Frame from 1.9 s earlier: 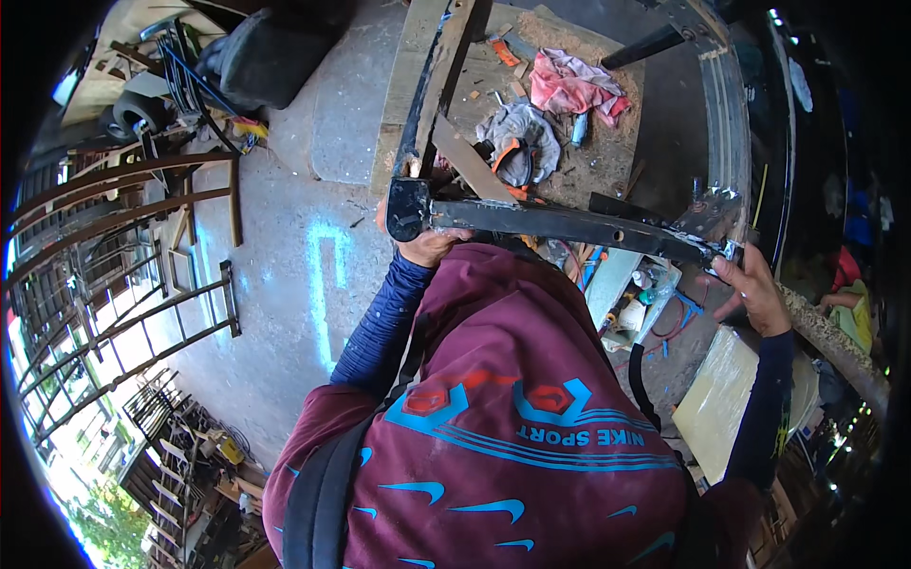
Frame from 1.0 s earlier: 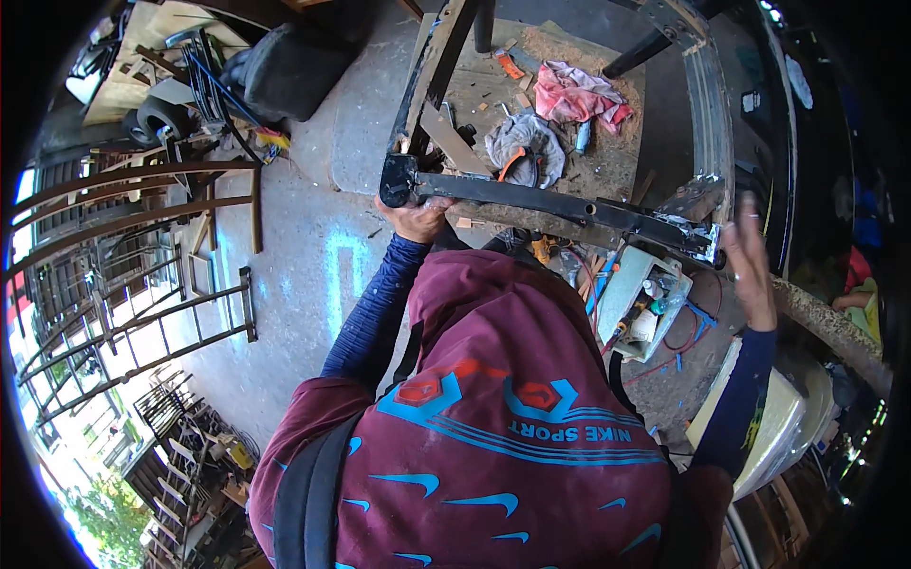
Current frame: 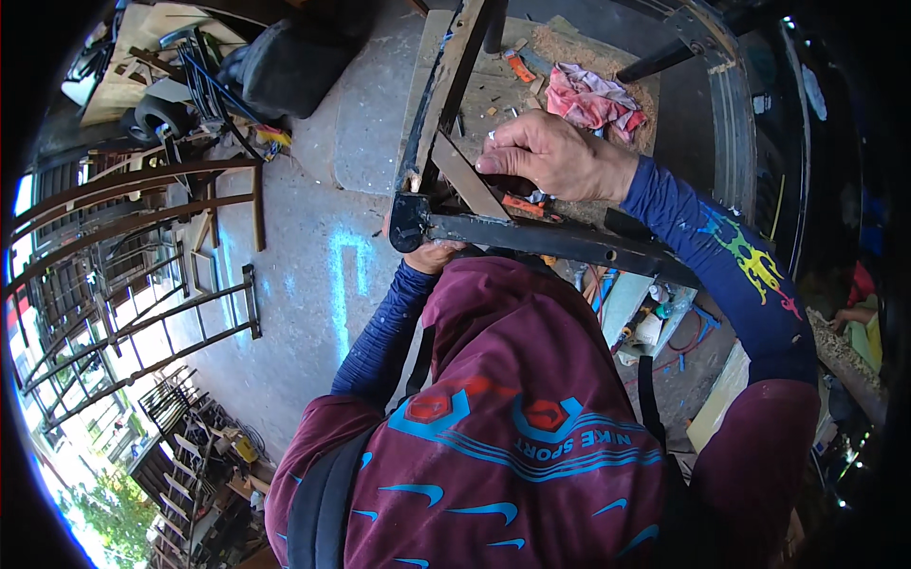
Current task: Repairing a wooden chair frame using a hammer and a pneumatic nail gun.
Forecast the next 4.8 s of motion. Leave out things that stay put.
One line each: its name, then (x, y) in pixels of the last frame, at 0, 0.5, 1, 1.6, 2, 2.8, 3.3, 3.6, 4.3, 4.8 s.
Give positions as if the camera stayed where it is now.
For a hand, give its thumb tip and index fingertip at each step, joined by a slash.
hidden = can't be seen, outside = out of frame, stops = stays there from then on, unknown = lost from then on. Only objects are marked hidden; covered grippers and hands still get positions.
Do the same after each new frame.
black wooden chair frame: (562, 242) (562, 247) (567, 247) (567, 245) (573, 246) (580, 280) (565, 256) (569, 255) (564, 241) (566, 245)
left hand: (467, 240)/(431, 211) (478, 249)/(440, 201) (477, 246)/(437, 204) (478, 242)/(438, 207) (476, 243)/(442, 209) (462, 260)/(432, 219) (478, 249)/(425, 171) (477, 226)/(430, 177) (486, 238)/(429, 157) (479, 246)/(424, 158)
right hand: (476, 165)/(502, 172) (499, 172)/(517, 165) (527, 178)/(510, 158) (490, 168)/(500, 190) (492, 168)/(499, 188) (523, 172)/(526, 166) (515, 175)/(516, 177) (521, 172)/(518, 172) (493, 169)/(516, 188) (514, 179)/(517, 167)

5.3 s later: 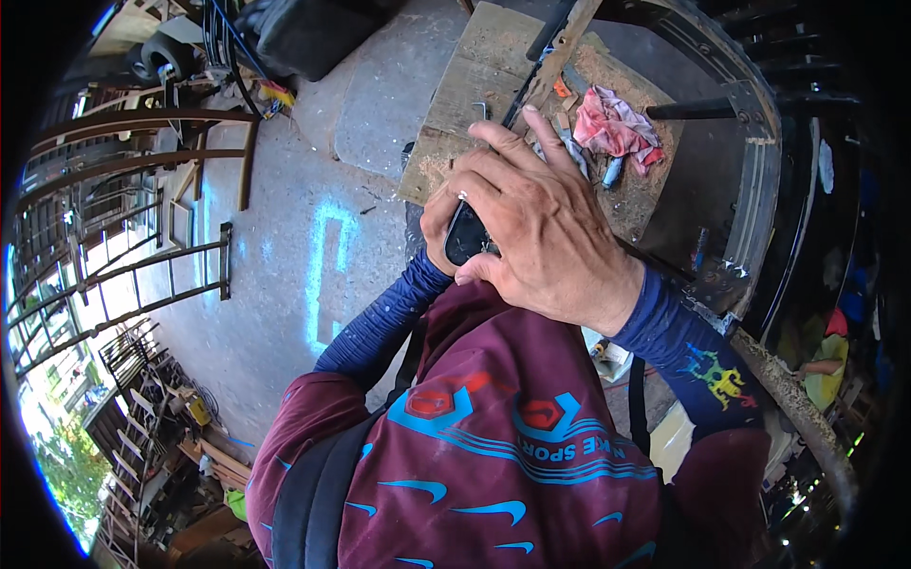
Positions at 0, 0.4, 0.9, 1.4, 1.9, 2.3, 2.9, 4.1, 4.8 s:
black wooden chair frame: (626, 259) (640, 258) (614, 239) (614, 271) (596, 265) (598, 269) (585, 266) (574, 261) (583, 261)
left hand: (517, 209)/(499, 163) (507, 215)/(492, 176) (520, 253)/(496, 170) (528, 243)/(510, 175) (529, 249)/(494, 167) (511, 245)/(484, 164) (508, 242)/(482, 167) (517, 245)/(491, 154) (511, 236)/(485, 155)
right hand: (473, 263)/(466, 185) (472, 270)/(466, 183) (470, 280)/(475, 188) (485, 283)/(486, 192) (646, 277)/(668, 224) (587, 332)/(611, 314) (574, 289)/(616, 231) (542, 276)/(582, 223) (538, 271)/(582, 229)

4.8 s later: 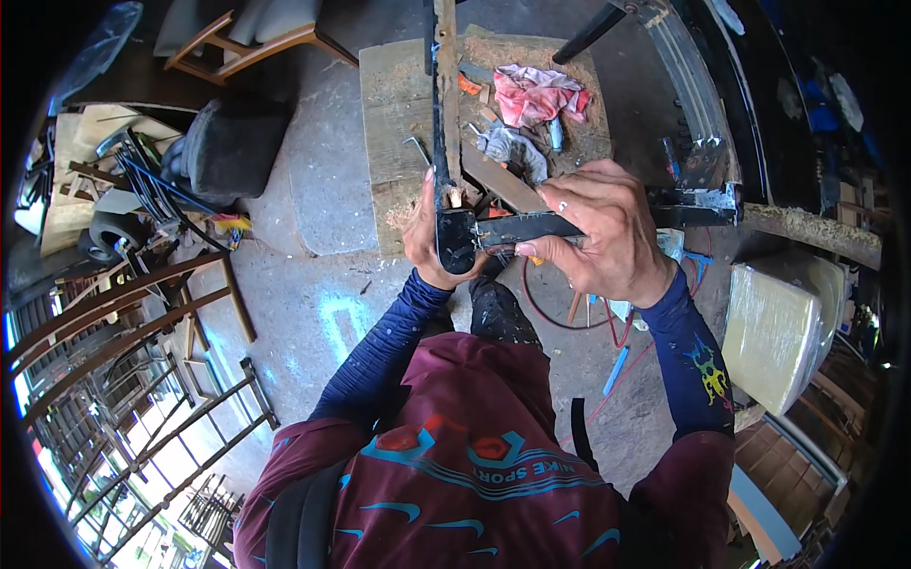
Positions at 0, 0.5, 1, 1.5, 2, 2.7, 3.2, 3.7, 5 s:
black wooden chair frame: (569, 223) (558, 241) (595, 245) (555, 228) (570, 230) (562, 258) (567, 265) (571, 282) (585, 230)
orange-handled claw hammer: hidden hidden hidden hidden (535, 218) (499, 191) (499, 191) (506, 153) (557, 227)
left hand: (496, 241)/(434, 181) (482, 239)/(435, 183) (457, 273)/(431, 241) (469, 251)/(441, 218) (471, 251)/(443, 220) (462, 268)/(423, 233) (462, 267)/(424, 234) (462, 282)/(429, 243) (478, 249)/(431, 201)
right hand: (533, 254)/(549, 194) (533, 256)/(548, 200) (523, 258)/(540, 201) (552, 245)/(576, 155) (542, 224)/(546, 213) (518, 216)/(513, 202) (532, 215)/(526, 199) (508, 190)/(507, 177) (554, 255)/(541, 228)

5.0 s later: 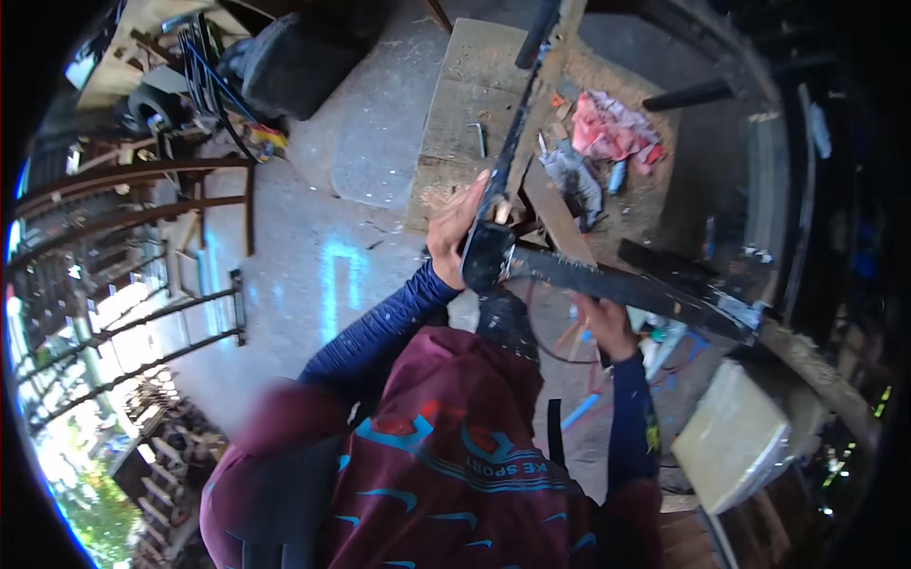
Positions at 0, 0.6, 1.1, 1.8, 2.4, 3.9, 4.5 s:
black wooden chair frame: (612, 284) (621, 273) (620, 269) (628, 255) (590, 261) (617, 194) (617, 245)
orange-handled claw hammer: (587, 270) (653, 305) (679, 365) (635, 351) (603, 176) stops
yellow pneumatic nail gun: hidden hidden hidden hidden hidden (679, 371) (643, 416)
left hand: (501, 261)/(473, 198) (555, 254)/(510, 156) (555, 254)/(510, 156) (526, 228)/(508, 193) (501, 251)/(475, 216) (475, 220)/(435, 165) (526, 238)/(493, 168)
right hand: (571, 291)/(569, 260) (613, 405)/(633, 361) (620, 427)/(659, 407) (615, 370)/(626, 360) (605, 202)/(618, 195) (647, 347)/(652, 350) (610, 410)/(612, 397)

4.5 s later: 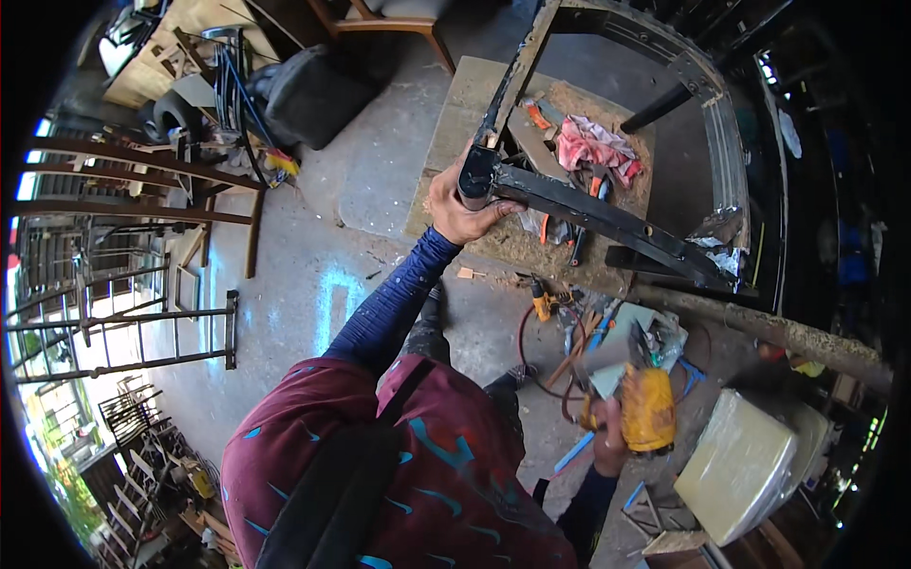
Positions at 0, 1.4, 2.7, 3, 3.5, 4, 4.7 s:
black wooden chair frame: (598, 213) (614, 189) (587, 231) (591, 229) (577, 210) (598, 213) (602, 214)
orange-handled claw hammer: (588, 206) (588, 206) (588, 206) (595, 194) (582, 236) (504, 266) (515, 266)
yellow pneumatic nail gun: (643, 398) (589, 228) (558, 179) (539, 224) stops
left hand: (517, 212)/(489, 150) (524, 213)/(489, 139) (489, 212)/(474, 178) (501, 217)/(491, 193) (507, 215)/(474, 168) (514, 207)/(486, 169) (521, 208)/(494, 167)
right hand: (607, 404)/(608, 392) (569, 267)/(574, 264) (505, 188)/(522, 172) (555, 200)/(565, 205) (571, 247)/(568, 248) (512, 283)/(498, 272) (520, 285)/(507, 283)

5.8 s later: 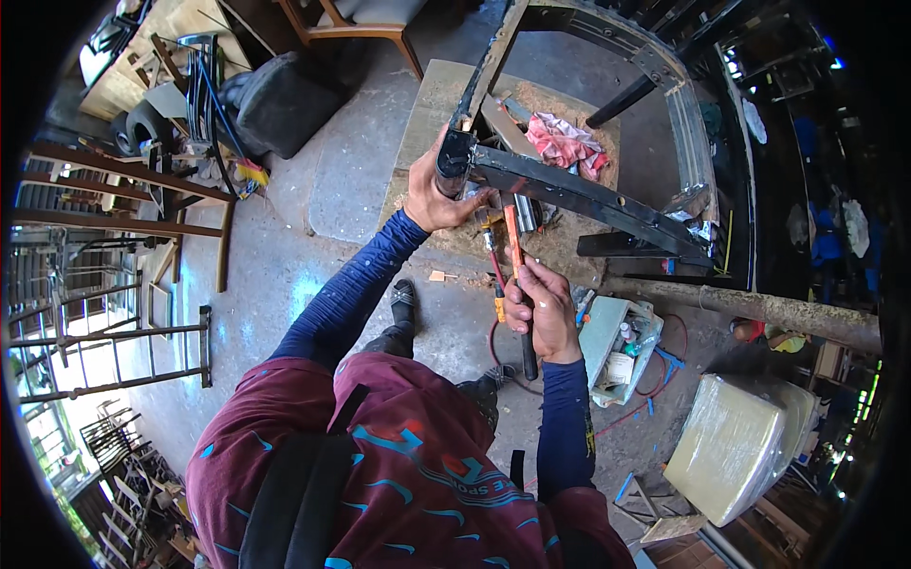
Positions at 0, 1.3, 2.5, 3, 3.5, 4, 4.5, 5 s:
black wooden chair frame: (584, 196) (575, 197) (572, 167) (587, 210) (578, 208) (576, 222) (568, 223) (559, 240)
orange-handled claw hammer: (515, 256) (557, 273) (483, 79) (573, 339) (562, 315) (559, 246) (574, 201) (582, 194)
yellow pneumatic nail gun: (510, 211) (510, 211) (510, 211) (510, 211) (510, 211) (510, 211) (510, 211) (511, 150)
left hand: (488, 195)/(461, 126) (483, 195)/(467, 129) (498, 218)/(488, 136) (481, 190)/(466, 140) (495, 205)/(469, 146) (497, 221)/(456, 152) (478, 206)/(466, 190) (469, 230)/(453, 209)
right hand: (523, 266)/(506, 256) (570, 306)/(567, 310) (524, 9)/(469, 18) (573, 376)/(582, 352) (553, 342)/(557, 332) (555, 273)/(562, 257) (561, 221)/(566, 217) (495, 192)/(516, 177)

